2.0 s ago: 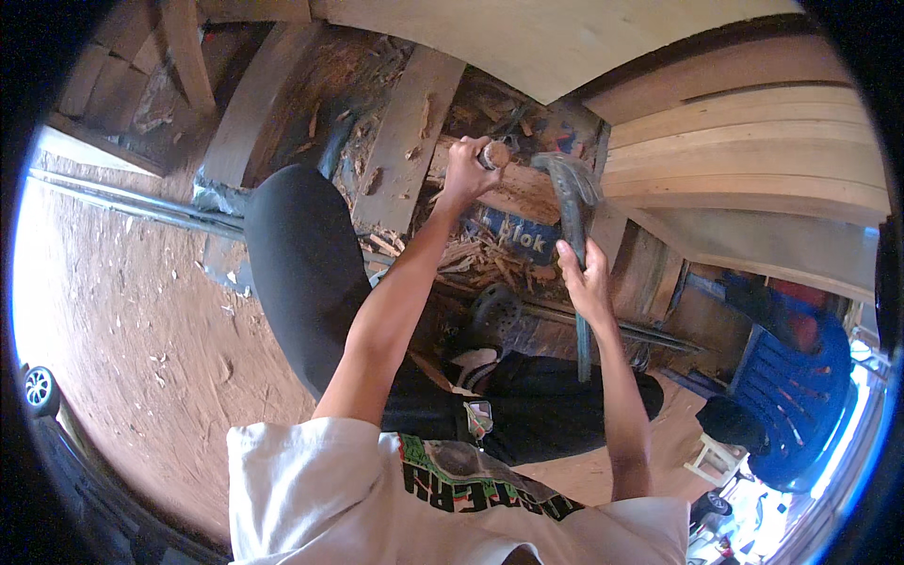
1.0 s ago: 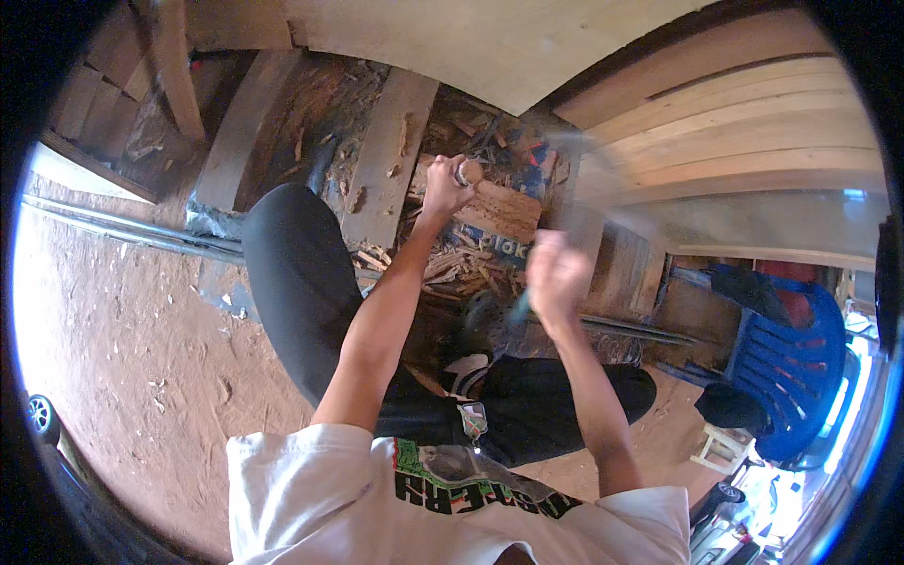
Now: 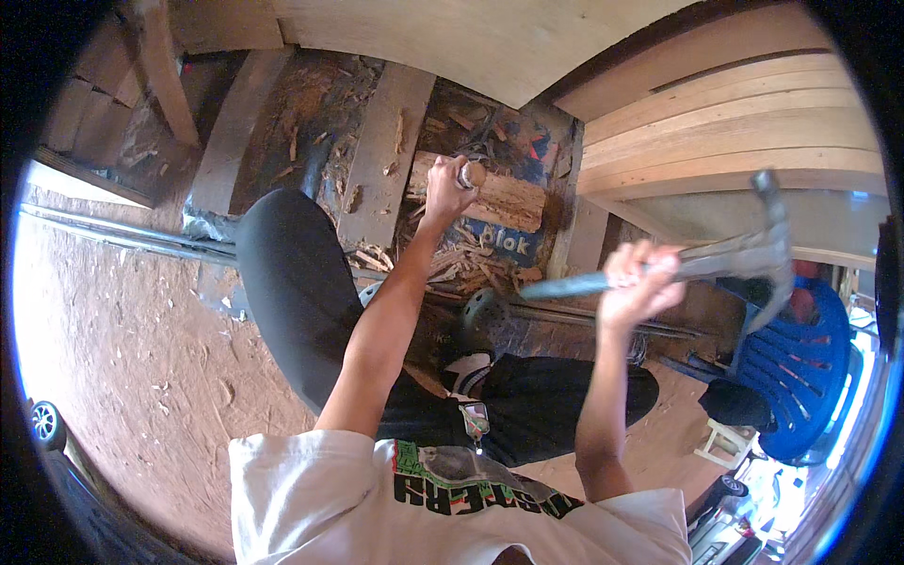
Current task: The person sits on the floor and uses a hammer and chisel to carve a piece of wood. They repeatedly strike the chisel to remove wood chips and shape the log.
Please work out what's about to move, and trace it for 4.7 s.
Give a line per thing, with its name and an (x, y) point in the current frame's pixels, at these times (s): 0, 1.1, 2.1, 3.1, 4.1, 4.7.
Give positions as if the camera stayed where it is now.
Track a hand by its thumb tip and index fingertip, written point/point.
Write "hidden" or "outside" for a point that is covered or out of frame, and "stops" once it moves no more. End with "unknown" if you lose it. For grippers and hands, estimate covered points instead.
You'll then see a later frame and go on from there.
claw hammer with blue-grey handle: (682, 267) (641, 268) (637, 251) (612, 243) (506, 250) (505, 247)
left hand: (475, 183)/(464, 168) (476, 188)/(468, 165) (478, 194)/(470, 174) (474, 193)/(464, 178) (469, 178)/(463, 179) (471, 199)/(463, 190)
right hand: (645, 252)/(625, 263) (619, 257)/(594, 275) (604, 245)/(588, 267) (591, 247)/(583, 270) (496, 241)/(503, 253) (498, 243)/(502, 253)

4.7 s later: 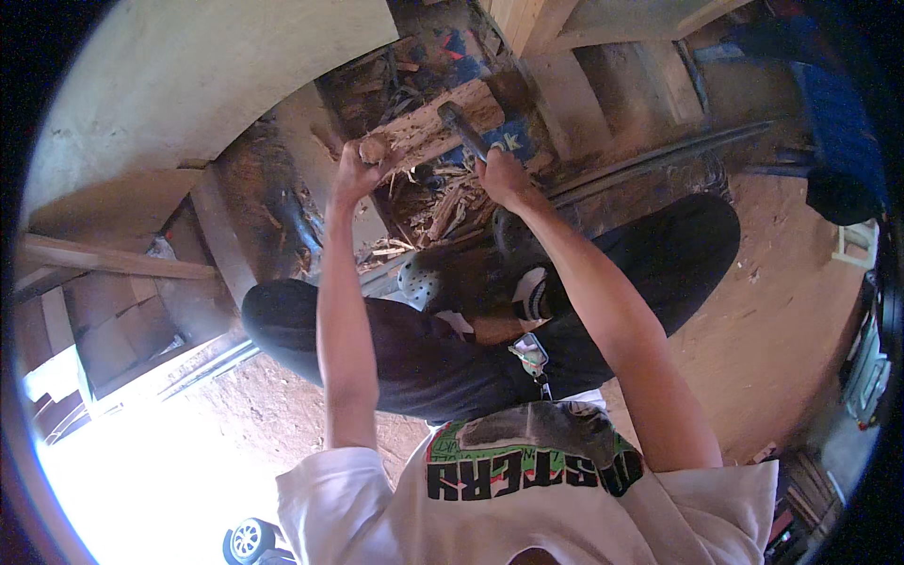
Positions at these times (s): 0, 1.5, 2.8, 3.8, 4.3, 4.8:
claw hammer with blue-grey handle: (487, 158) (490, 149) (508, 157) (512, 127) (541, 67) (561, 56)
wooden-handled chisel: (373, 153) (343, 196) (350, 160) (310, 175) (311, 142) (334, 149)
left hand: (402, 151)/(392, 149) (350, 168)/(350, 184) (367, 138)/(363, 151) (300, 149)/(300, 163) (332, 113)/(324, 130) (349, 119)/(349, 144)
right hand: (476, 160)/(491, 165) (478, 157)/(492, 161) (495, 149)/(500, 161) (492, 106)/(505, 120) (512, 79)/(523, 91) (532, 73)/(566, 71)

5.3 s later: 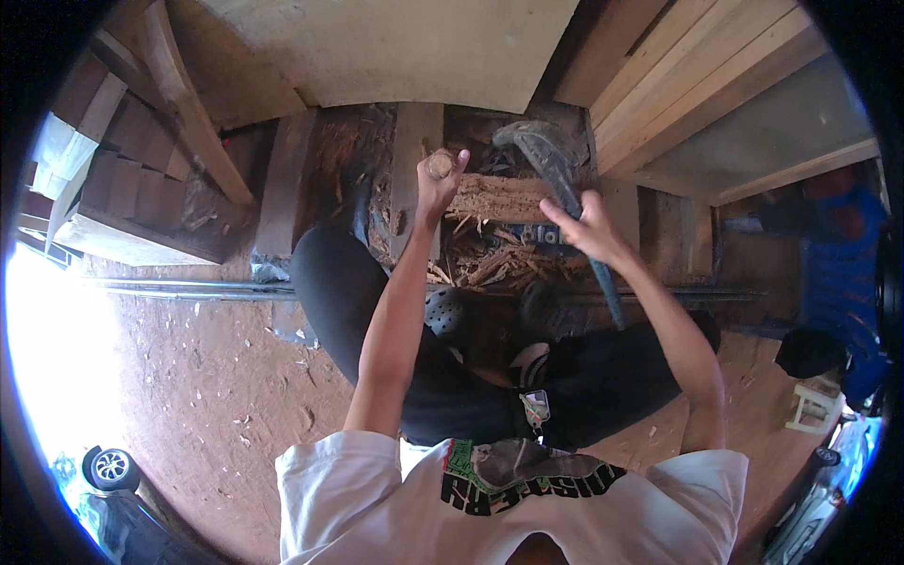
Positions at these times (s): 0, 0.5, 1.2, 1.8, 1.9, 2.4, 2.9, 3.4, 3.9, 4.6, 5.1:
claw hammer with blue-grey handle: (571, 205) (624, 179) (540, 196) (542, 203) (558, 205) (561, 201) (498, 246) (515, 237) (534, 203) (553, 181) (516, 205)
wooden-handled chisel: (442, 169) (456, 169) (471, 170) (474, 173) (473, 169) (468, 167) (378, 106) (437, 157) (436, 161) (447, 161) (440, 156)
left hand: (467, 153)/(453, 174) (483, 162)/(468, 177) (492, 168)/(482, 169) (494, 175)/(479, 163) (494, 173)/(482, 159) (494, 162)/(479, 170) (405, 80)/(402, 94) (463, 145)/(447, 160) (461, 149)/(449, 164) (472, 153)/(461, 165) (461, 147)/(452, 157)
right hand: (545, 207)/(557, 218) (558, 163)/(564, 180) (541, 195)/(554, 203) (541, 204)/(551, 201) (543, 210)/(556, 213) (541, 195)/(545, 213) (485, 236)/(493, 246) (498, 234)/(505, 245) (514, 211)/(528, 219) (518, 171)/(532, 175) (501, 208)/(510, 223)

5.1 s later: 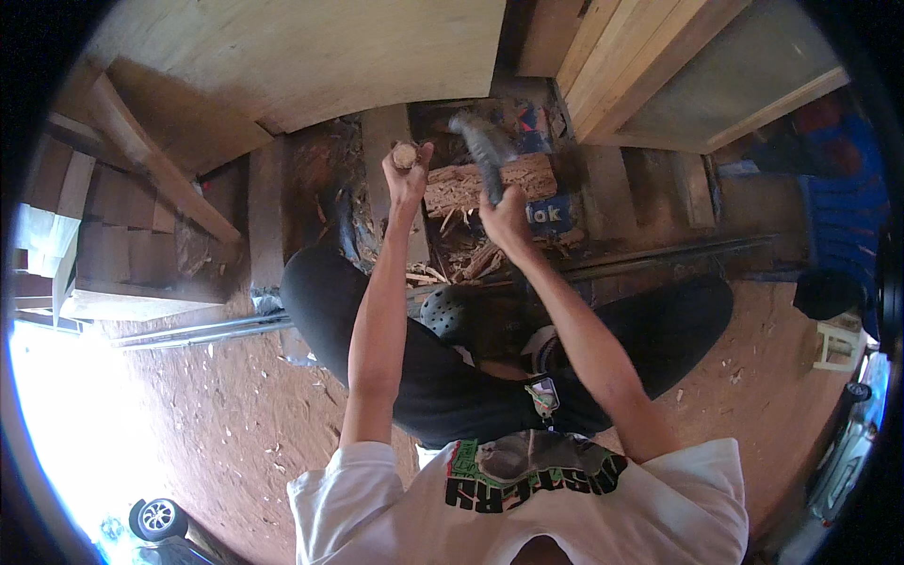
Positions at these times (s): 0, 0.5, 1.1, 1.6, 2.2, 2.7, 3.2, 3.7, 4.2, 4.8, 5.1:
claw hammer with blue-grey handle: (494, 191) (491, 228) (488, 187) (483, 228) (547, 150) (504, 201) (499, 226) (523, 196) (500, 191) (525, 208) (520, 214)
wooden-handled chisel: (407, 158) (399, 157) (427, 161) (393, 151) (426, 164) (423, 163) (388, 156) (421, 165) (439, 156) (385, 146) (420, 164)
left hand: (426, 144)/(419, 156) (421, 143)/(415, 153) (446, 153)/(438, 161) (414, 132)/(408, 149) (448, 155)/(441, 164) (445, 151)/(438, 159) (393, 135)/(383, 144) (443, 156)/(437, 165) (458, 151)/(454, 154) (409, 130)/(396, 139) (447, 156)/(433, 171)
right hand: (479, 198)/(492, 211) (474, 225)/(487, 229) (481, 185)/(498, 191) (471, 222)/(483, 230) (498, 161)/(515, 177) (479, 201)/(499, 222) (484, 230)/(492, 243) (495, 196)/(514, 212) (490, 192)/(506, 200) (507, 213)/(520, 216) (507, 217)/(517, 228)

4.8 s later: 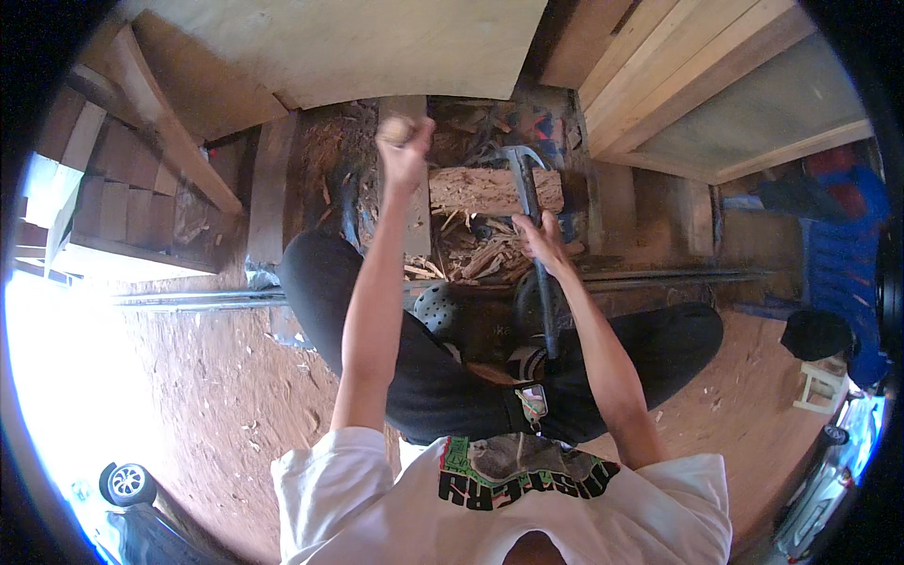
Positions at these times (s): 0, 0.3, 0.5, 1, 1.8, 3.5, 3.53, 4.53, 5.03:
claw hammer with blue-grey handle: (533, 215) (527, 220) (538, 201) (503, 179) (522, 224) (545, 207) (544, 207) (545, 180) (542, 207)
wooden-handled chisel: (403, 136) (434, 158) (444, 164) (447, 162) (425, 165) (423, 169) (423, 169) (400, 164) (359, 142)
left hand: (428, 122)/(414, 130) (462, 154)/(446, 167) (468, 160)/(457, 171) (474, 156)/(467, 158) (450, 162)/(426, 157) (442, 155)/(417, 151) (447, 160)/(420, 153) (410, 138)/(401, 145) (347, 115)/(353, 136)
right hand: (514, 218)/(526, 223) (515, 222)/(522, 234) (525, 201)/(528, 214) (483, 181)/(501, 194) (512, 204)/(516, 223) (525, 198)/(529, 208) (526, 196)/(529, 206) (513, 168)/(530, 182) (521, 200)/(531, 215)

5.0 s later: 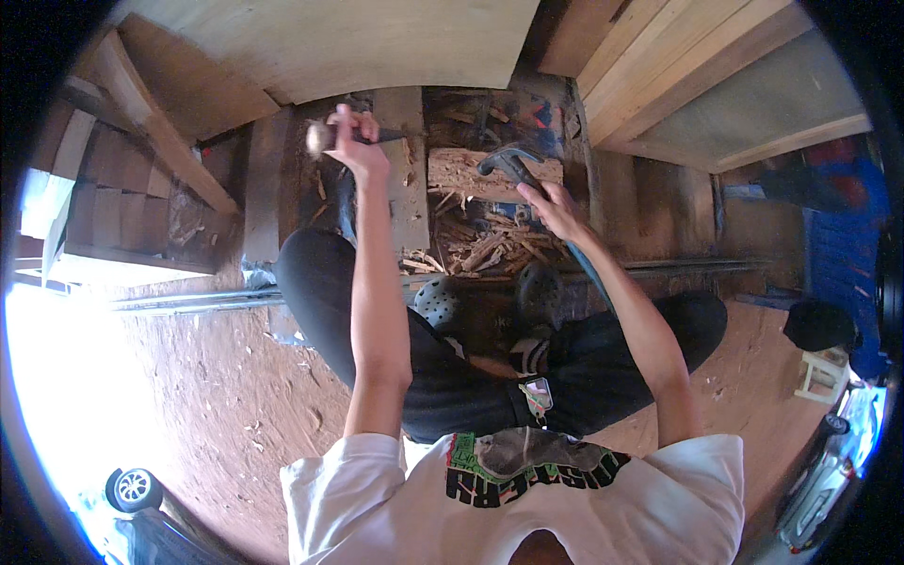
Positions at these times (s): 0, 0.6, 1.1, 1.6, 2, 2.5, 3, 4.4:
claw hammer with blue-grey handle: (542, 198) (541, 206) (588, 120) (537, 170) (534, 209) (531, 212) (531, 205) (533, 203)
wooden-handled chisel: (353, 136) (400, 154) (430, 151) (440, 148) (393, 155) (394, 130) (415, 139) (432, 146)
left hand: (340, 108)/(347, 130) (418, 134)/(410, 149) (451, 141)/(439, 159) (464, 141)/(454, 148) (368, 128)/(380, 148) (412, 108)/(411, 130) (440, 122)/(430, 141) (456, 131)/(443, 148)
right hand: (520, 190)/(531, 206) (519, 196)/(525, 203) (581, 117)/(571, 134) (510, 153)/(520, 158) (508, 201)/(523, 198) (507, 197)/(526, 205) (510, 197)/(528, 202) (512, 195)/(524, 196)

